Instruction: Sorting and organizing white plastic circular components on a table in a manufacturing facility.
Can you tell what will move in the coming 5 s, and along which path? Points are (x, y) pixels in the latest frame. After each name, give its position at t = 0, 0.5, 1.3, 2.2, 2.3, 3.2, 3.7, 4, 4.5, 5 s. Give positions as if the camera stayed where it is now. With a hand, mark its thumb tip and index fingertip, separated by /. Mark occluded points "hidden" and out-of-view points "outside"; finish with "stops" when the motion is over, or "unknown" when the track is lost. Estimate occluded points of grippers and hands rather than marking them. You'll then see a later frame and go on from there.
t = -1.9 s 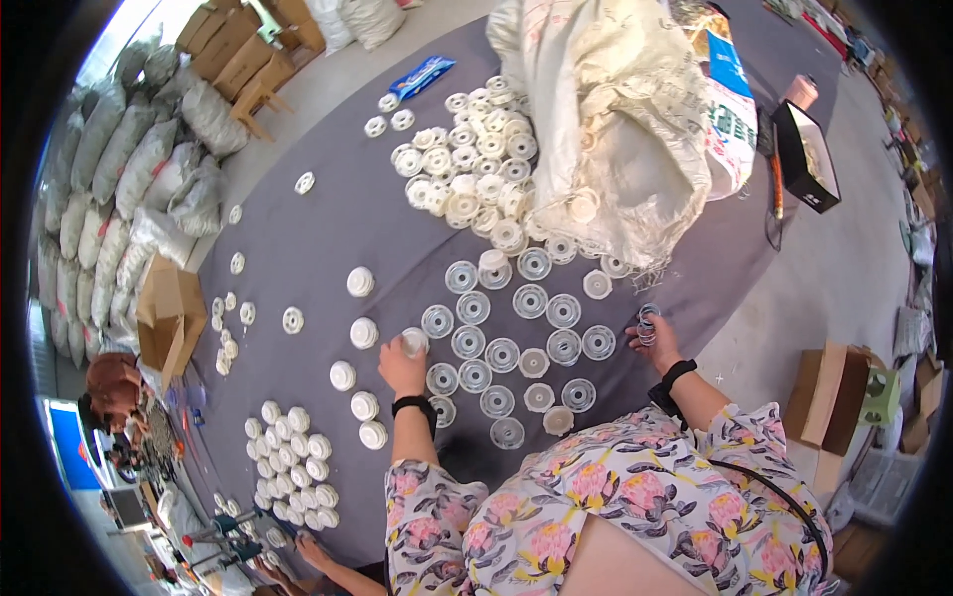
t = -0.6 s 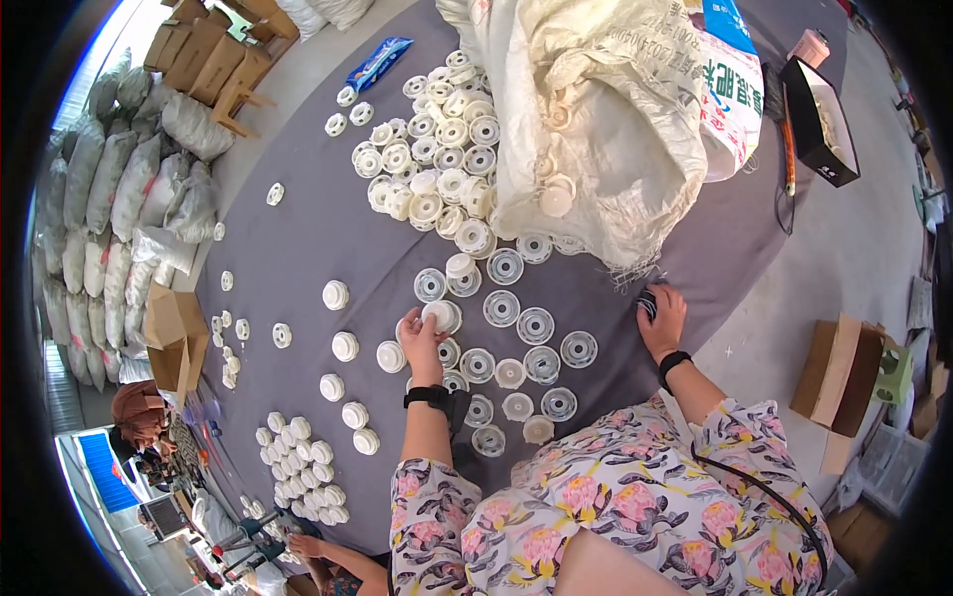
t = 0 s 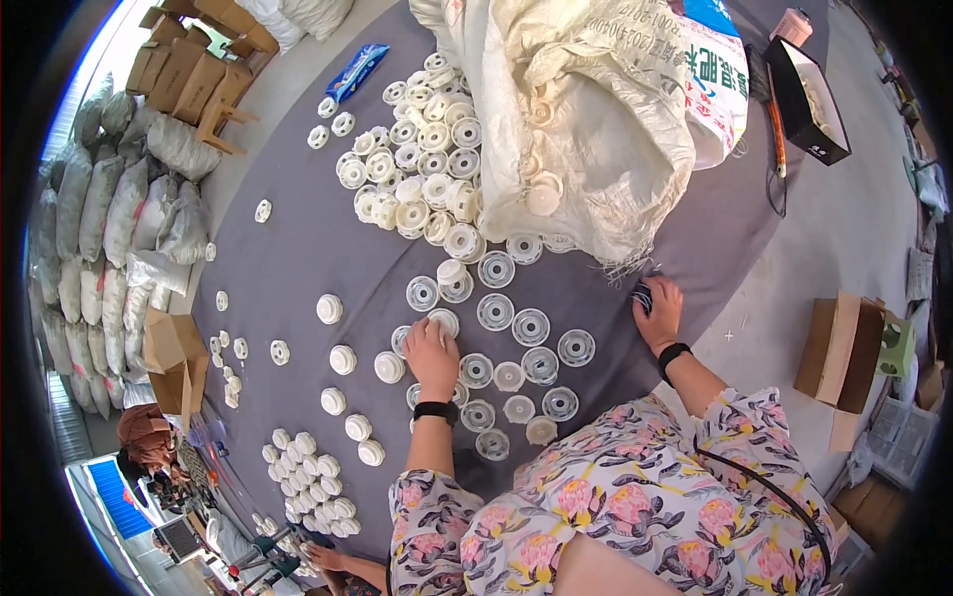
white plastic cap: (451, 273) (456, 275) (421, 300) stops
white plastic cap: (542, 195) (542, 195) (542, 195) (545, 195) (541, 197) (424, 269) (458, 297) stops
white plastic cap: hidden hidden hidden hidden hidden (547, 239) (547, 239) (547, 239) (553, 237) (474, 281)
left hand: (445, 338)/(436, 316) (462, 276)/(444, 261) (431, 305)/(420, 296) (555, 220)/(552, 185) (551, 227)/(549, 193) (424, 274)/(411, 268) (454, 316)/(447, 296) (460, 310)/(455, 287) (551, 269)/(548, 237) (486, 285)/(466, 264)

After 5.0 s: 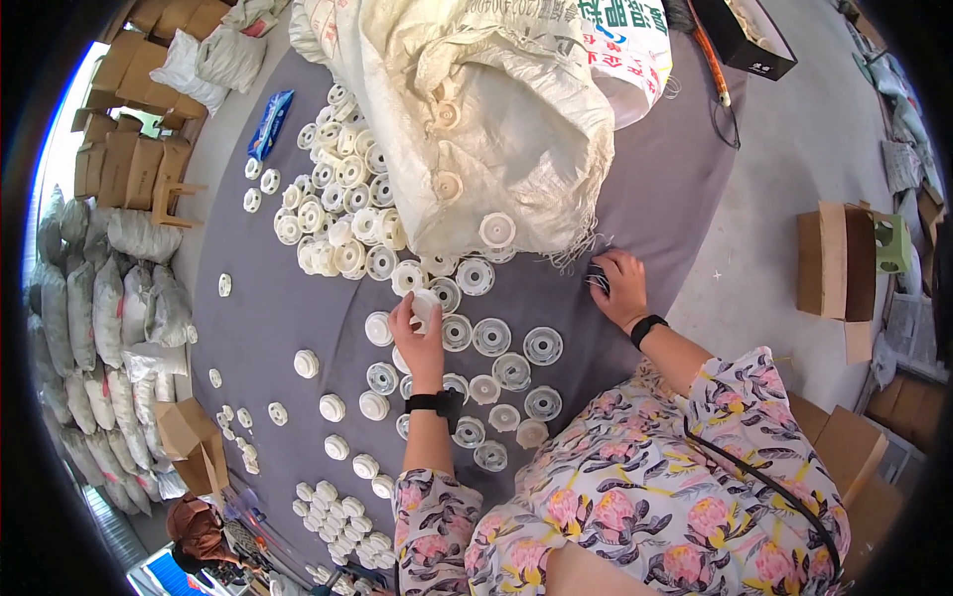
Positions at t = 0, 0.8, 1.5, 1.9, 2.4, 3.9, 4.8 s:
white plastic cap: (497, 229) (498, 233) (427, 339) (456, 335) stops
white plastic cap: (447, 186) (447, 186) (447, 186) (447, 186) (444, 172) (444, 399) (448, 395)
left hand: (437, 306)/(413, 292) (514, 247)/(496, 213) (432, 341)/(417, 343) (463, 365)/(451, 345) (478, 208)/(463, 177) (457, 404)/(436, 394) (499, 397)/(482, 372)

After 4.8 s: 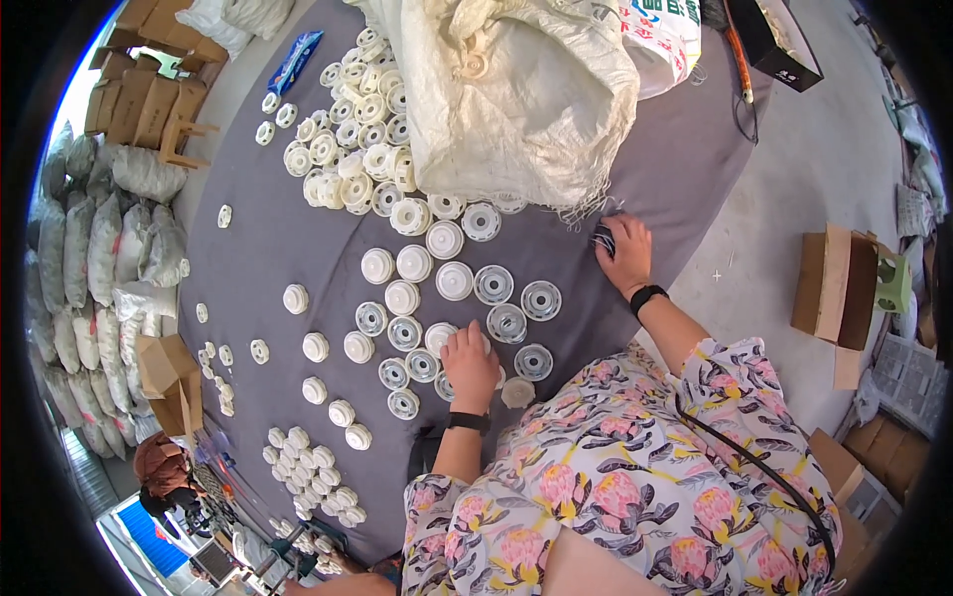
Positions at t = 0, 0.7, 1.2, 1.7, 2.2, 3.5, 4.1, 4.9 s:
white plastic cap: (479, 341) (486, 286) (485, 285) (494, 286) stops
white woven sack: (514, 82) (514, 82) (514, 82) (514, 82) (514, 82) (514, 82) (503, 35) (493, 89)
left hand: (489, 352)/(475, 324) (487, 296)/(472, 272) (494, 303)/(470, 275) (500, 303)/(483, 277) (492, 300)/(479, 280) (495, 107)/(475, 90) (441, 27)/(431, 21) (500, 123)/(495, 98)
right hand: (601, 245)/(605, 220) (601, 248)/(604, 222) (601, 249)/(604, 222) (601, 247)/(604, 222) (600, 248)/(604, 222) (597, 260)/(601, 230) (598, 270)/(602, 240) (597, 265)/(600, 232)

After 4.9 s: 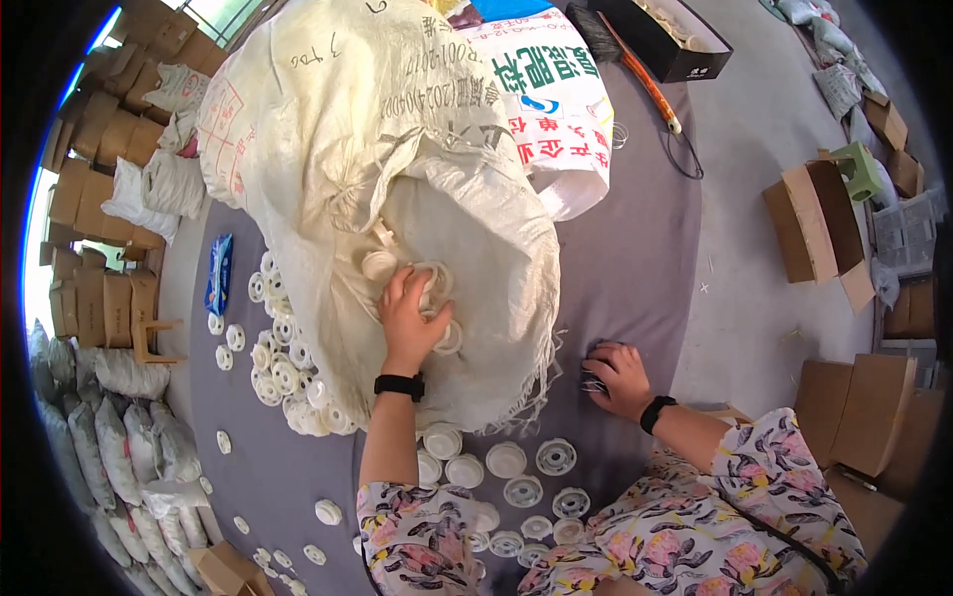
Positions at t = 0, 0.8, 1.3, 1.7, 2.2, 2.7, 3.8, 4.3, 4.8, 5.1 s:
white plastic cap: hidden (478, 475) (522, 489) stops
white plastic cap: hidden (442, 347) (442, 347) (442, 347) (442, 347) (441, 354) (556, 453) stops
white plastic cap: hidden (447, 346) (447, 346) (447, 346) (447, 346) (447, 346) (447, 346) (447, 346) (446, 382) (534, 508)
left hand: (443, 301)/(426, 275) (461, 477)/(463, 470) (519, 501)/(500, 494) (535, 496)/(513, 489) (533, 495)/(512, 487) (455, 363)/(437, 335) (554, 470)/(539, 453) (526, 442)/(517, 423) (466, 390)/(439, 367) (546, 508)/(522, 487)

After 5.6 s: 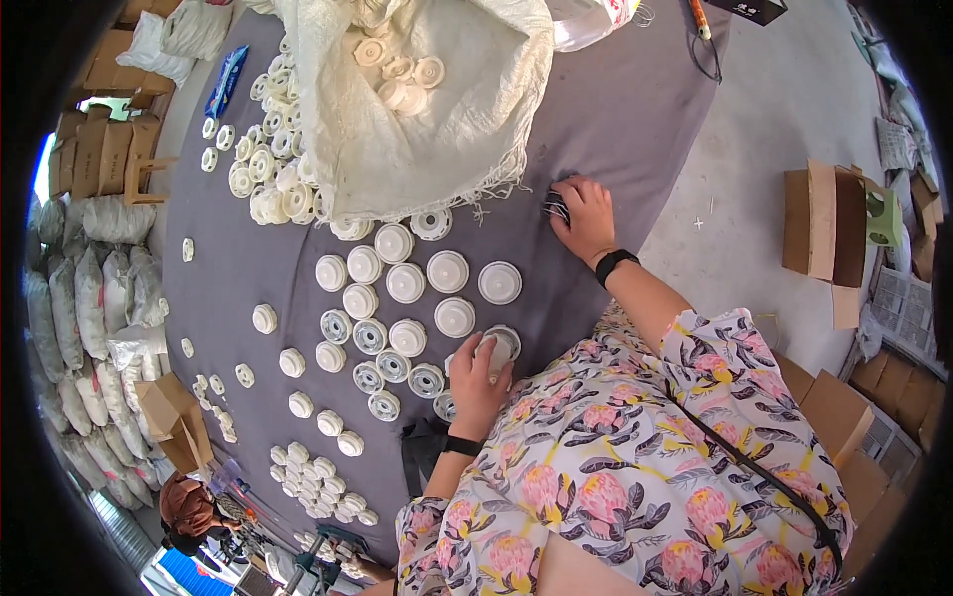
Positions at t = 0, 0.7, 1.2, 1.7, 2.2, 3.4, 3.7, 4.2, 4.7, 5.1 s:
white plastic cap: (393, 95) (393, 95) (393, 95) (412, 124) (419, 134) (418, 388) (423, 378) (415, 385) stops
white plastic cap: (459, 367) (459, 367) (459, 367) (459, 367) (459, 367) (459, 367) (459, 367) (450, 372) (461, 416) (455, 426)
left hand: (506, 368)/(492, 338) (507, 377)/(508, 351) (433, 229)/(432, 201) (402, 138)/(404, 105) (424, 153)/(414, 115) (435, 392)/(406, 380) (442, 383)/(414, 369) (461, 386)/(437, 355) (477, 416)/(445, 412) (473, 426)/(441, 424)

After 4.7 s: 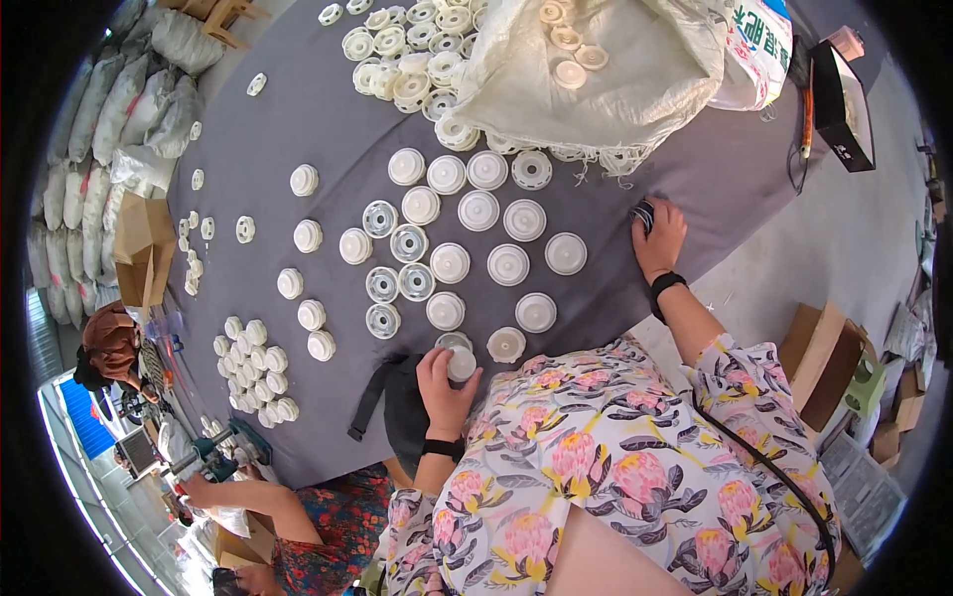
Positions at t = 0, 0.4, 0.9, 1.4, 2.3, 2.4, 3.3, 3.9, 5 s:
white plastic cap: (460, 364) (446, 372) (454, 352) stops
white plastic cap: (506, 344) (506, 344) (506, 344) (506, 344) (413, 289) (412, 284) (417, 286) (417, 286) hidden
white plastic cap: hidden hidden hidden hidden (485, 314) (485, 314) (488, 311) (407, 247) hidden
left hand: (473, 371)/(447, 352) (461, 381)/(434, 363) (466, 364)/(442, 343) (487, 363)/(470, 336) (391, 285)/(392, 288) (397, 289)/(388, 281) (492, 329)/(493, 302) (395, 256)/(385, 245) (570, 98)/(578, 69)

